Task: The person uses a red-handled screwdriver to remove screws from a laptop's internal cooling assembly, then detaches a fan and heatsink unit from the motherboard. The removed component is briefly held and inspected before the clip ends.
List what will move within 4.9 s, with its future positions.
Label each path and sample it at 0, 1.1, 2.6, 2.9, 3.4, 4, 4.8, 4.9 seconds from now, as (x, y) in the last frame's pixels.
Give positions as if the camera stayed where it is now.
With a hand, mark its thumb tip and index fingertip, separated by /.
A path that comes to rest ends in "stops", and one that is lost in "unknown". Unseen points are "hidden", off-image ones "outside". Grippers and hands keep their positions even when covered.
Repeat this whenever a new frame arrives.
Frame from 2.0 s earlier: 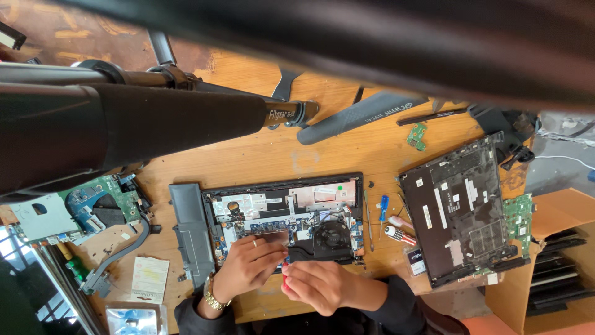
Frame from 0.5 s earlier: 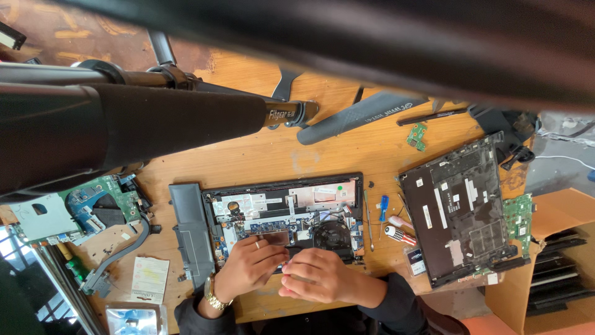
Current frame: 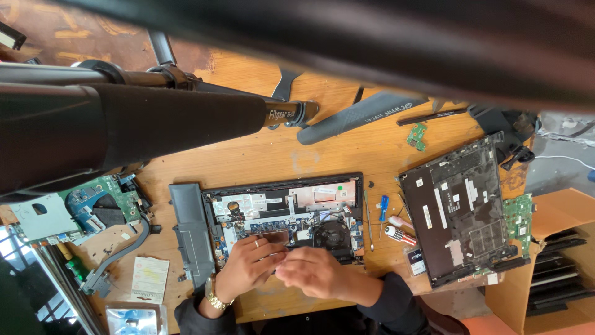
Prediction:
right hand: (279, 281)/(278, 274) (279, 288)/(289, 279) (270, 282)/(280, 272) (271, 288)/(282, 279) (283, 271)/(273, 281) (285, 279)/(277, 284) (279, 298)/(283, 281) (272, 286)/(284, 276)

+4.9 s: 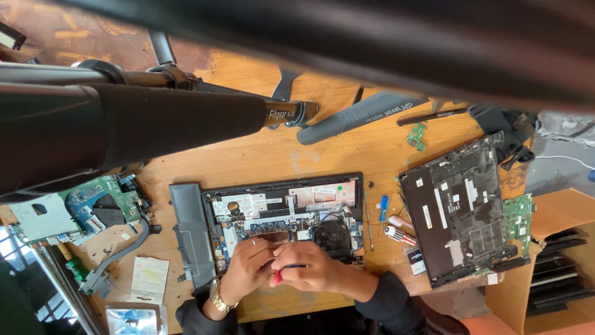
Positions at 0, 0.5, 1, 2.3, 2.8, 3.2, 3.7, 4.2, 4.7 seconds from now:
red-handled screwdriver: (277, 276) (278, 274) (281, 266) (282, 268) (283, 267) (325, 266) (315, 264) (314, 259) (315, 256)
rectangular metal shield cover: (272, 237) (272, 237) (272, 237) (272, 237) (272, 237) (282, 238) (282, 239) (282, 241) (273, 257)
left hand: (278, 266)/(275, 256) (241, 246)/(242, 243) (254, 252)/(252, 245) (279, 265)/(279, 255) (283, 262)/(280, 250) (282, 250)/(277, 238) (285, 248)/(281, 238) (286, 250)/(279, 241) (275, 262)/(271, 253)
right hand: (272, 285)/(283, 276) (270, 287)/(272, 285) (276, 281)/(273, 278) (290, 273)/(276, 275) (281, 269)/(281, 258) (322, 263)/(315, 256) (313, 261)/(309, 254) (311, 259)/(308, 250) (313, 257)/(310, 246)

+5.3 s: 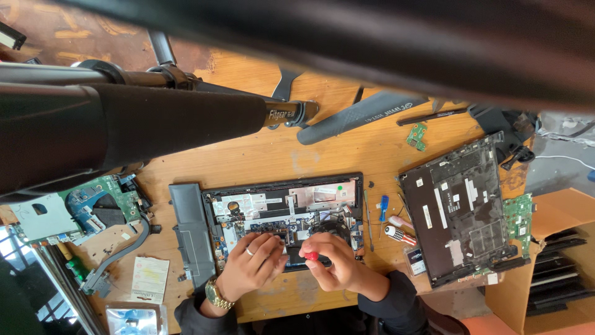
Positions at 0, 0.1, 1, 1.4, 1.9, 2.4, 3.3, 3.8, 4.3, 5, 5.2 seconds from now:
red-handled screwdriver: (311, 257) (311, 257) (310, 257) (308, 257) (303, 261) (278, 280) (262, 284) (259, 287) (256, 289) stops
rectangular metal shield cover: (282, 248) (283, 245) hidden hidden (270, 240) stops
left hand: (285, 253)/(279, 246) (285, 252)/(280, 241) (285, 249)/(282, 239) (282, 249)/(283, 238) (262, 254)/(273, 238) (257, 272)/(262, 262) (247, 275)/(254, 268) (247, 277)/(255, 267) (249, 277)/(254, 268) (247, 277)/(252, 270) (244, 278)/(252, 268)
right hand: (309, 259)/(306, 247) (309, 258)/(307, 247) (307, 259)/(306, 248) (306, 259)/(304, 247) (295, 264)/(305, 251) (277, 282)/(275, 289) (257, 291)/(259, 290) (261, 294)/(253, 294) (258, 298)/(247, 295) (253, 297)/(246, 305) (254, 297)/(247, 300)

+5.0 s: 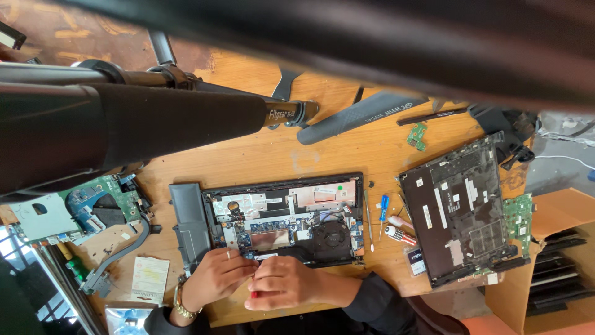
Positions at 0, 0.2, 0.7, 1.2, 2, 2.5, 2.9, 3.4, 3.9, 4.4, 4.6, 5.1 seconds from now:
red-handled screwdriver: (255, 291) (254, 289) (252, 292) (251, 294) (249, 297) (249, 297) (247, 300) (245, 303) (245, 302) stops
left hand: (247, 277)/(252, 270) (243, 278)/(252, 268) (249, 277)/(248, 270) (249, 276)/(250, 268) (250, 277)/(242, 271) (249, 277)/(241, 268) (250, 277)/(242, 268) (250, 276)/(245, 269) (249, 278)/(245, 271) (250, 275)/(239, 272) (247, 278)/(235, 271) (247, 282)/(247, 269)
right hand: (253, 297)/(246, 305) (254, 297)/(247, 300) (254, 299)/(242, 307) (250, 302)/(239, 306) (250, 292)/(240, 295) (251, 286)/(243, 294) (252, 290)/(240, 300) (245, 300)/(244, 302) (248, 299)/(240, 301) (242, 301)/(249, 293) (246, 293)/(239, 293) (247, 297)/(236, 300)

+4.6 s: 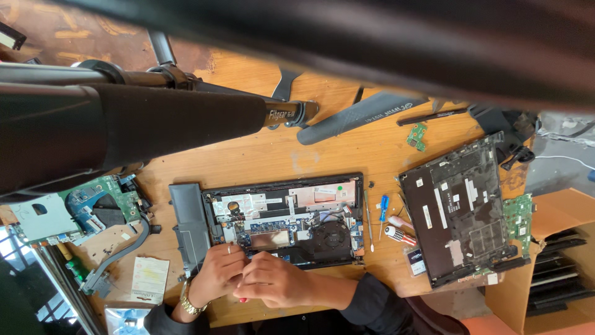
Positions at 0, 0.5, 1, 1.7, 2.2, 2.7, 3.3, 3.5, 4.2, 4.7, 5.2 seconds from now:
red-handled screwdriver: (243, 299) (246, 298) (248, 297) (246, 298) (244, 297) (248, 294) (251, 287) (250, 285) (250, 281) (245, 285) (245, 288)
left hand: (247, 278)/(235, 272) (247, 282)/(247, 270) (248, 285)/(244, 273) (252, 284)/(238, 272) (249, 287)/(237, 273) (248, 279)/(242, 270) (249, 269)/(250, 260) (245, 267)/(249, 257) (242, 266)/(249, 257) (249, 265)/(244, 256) (246, 266)/(243, 262)
right hand: (246, 293)/(239, 294) (247, 298)/(236, 301) (242, 297)/(234, 290) (247, 303)/(239, 290) (252, 297)/(237, 291) (251, 294)/(243, 286) (250, 289)/(239, 289) (251, 284)/(240, 286) (244, 286)/(235, 291) (248, 279)/(237, 276) (250, 295)/(245, 280)

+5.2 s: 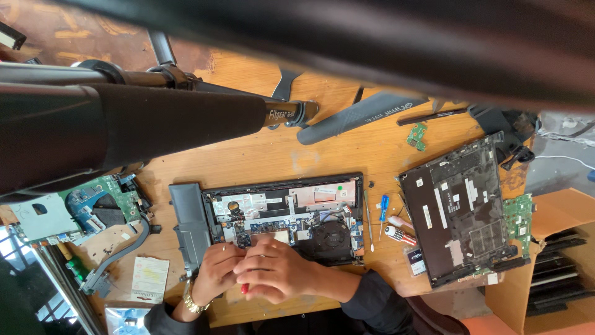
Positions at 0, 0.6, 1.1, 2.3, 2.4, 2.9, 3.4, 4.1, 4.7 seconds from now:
red-handled screwdriver: (245, 288) (238, 287) (242, 286) hidden hidden (271, 303) (286, 280) (285, 288) hidden
left hand: (246, 266)/(243, 261) (251, 267)/(243, 260) (251, 276)/(245, 261) (254, 271)/(247, 259) (251, 268)/(246, 257) (266, 292)/(270, 278) (278, 271)/(282, 263) stops
right hand: (250, 294)/(245, 280) (239, 291)/(236, 282) (243, 277)/(234, 278) (250, 301)/(241, 284) (245, 294)/(241, 282) (269, 307)/(264, 310) (284, 288)/(280, 285) (284, 292)/(281, 294) (287, 278)/(277, 288)

